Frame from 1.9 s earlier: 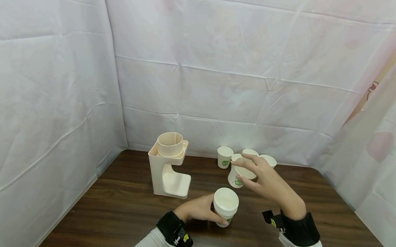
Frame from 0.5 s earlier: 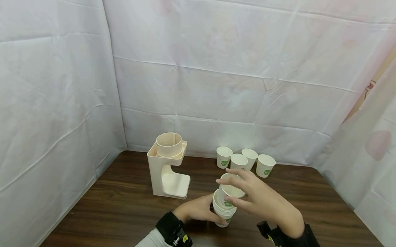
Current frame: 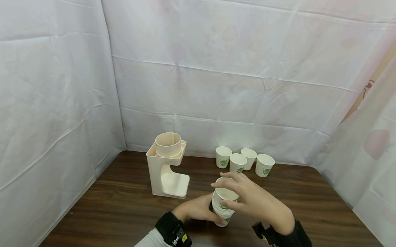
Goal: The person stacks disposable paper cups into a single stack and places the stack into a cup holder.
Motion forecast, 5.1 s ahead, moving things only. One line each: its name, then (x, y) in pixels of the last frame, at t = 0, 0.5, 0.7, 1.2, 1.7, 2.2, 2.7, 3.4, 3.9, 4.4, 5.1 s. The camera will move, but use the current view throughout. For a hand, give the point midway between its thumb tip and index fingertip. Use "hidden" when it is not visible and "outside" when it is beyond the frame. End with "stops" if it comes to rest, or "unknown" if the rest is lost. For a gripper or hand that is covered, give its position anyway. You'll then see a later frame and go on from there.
white paper cup with green logo: (226, 193) (224, 198) (223, 200) (223, 201) (223, 201) stops
right hand: (217, 197) (214, 203) (214, 204) (214, 206) (215, 205) (227, 201) (234, 193) (237, 176) (238, 169) (237, 162) (234, 158)

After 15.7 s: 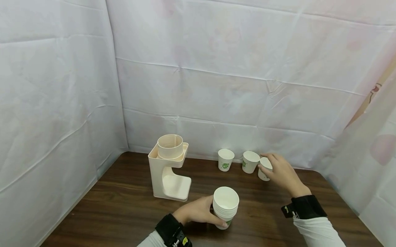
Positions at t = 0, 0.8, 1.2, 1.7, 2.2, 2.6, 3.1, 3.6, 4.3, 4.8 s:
white paper cup with green logo: (265, 169) (266, 170) (265, 170) (266, 172) (269, 173) (268, 173) (266, 174) (262, 174) (256, 176) (247, 178)
right hand: (261, 162) (262, 161) (262, 162) (261, 164) (262, 165) (260, 166) (259, 167) (256, 167) (250, 168) (238, 172)

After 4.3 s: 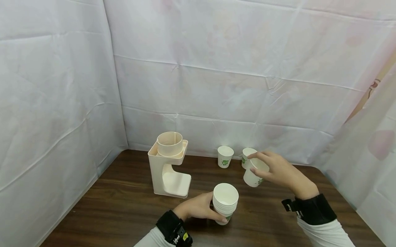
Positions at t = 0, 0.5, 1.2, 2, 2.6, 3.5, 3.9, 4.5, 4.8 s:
white paper cup with green logo: (256, 173) (247, 175) (231, 186) (225, 194) stops
right hand: (249, 165) (238, 169) (221, 183) (214, 197) (214, 201) (225, 198) (235, 192) (241, 173) (245, 164)

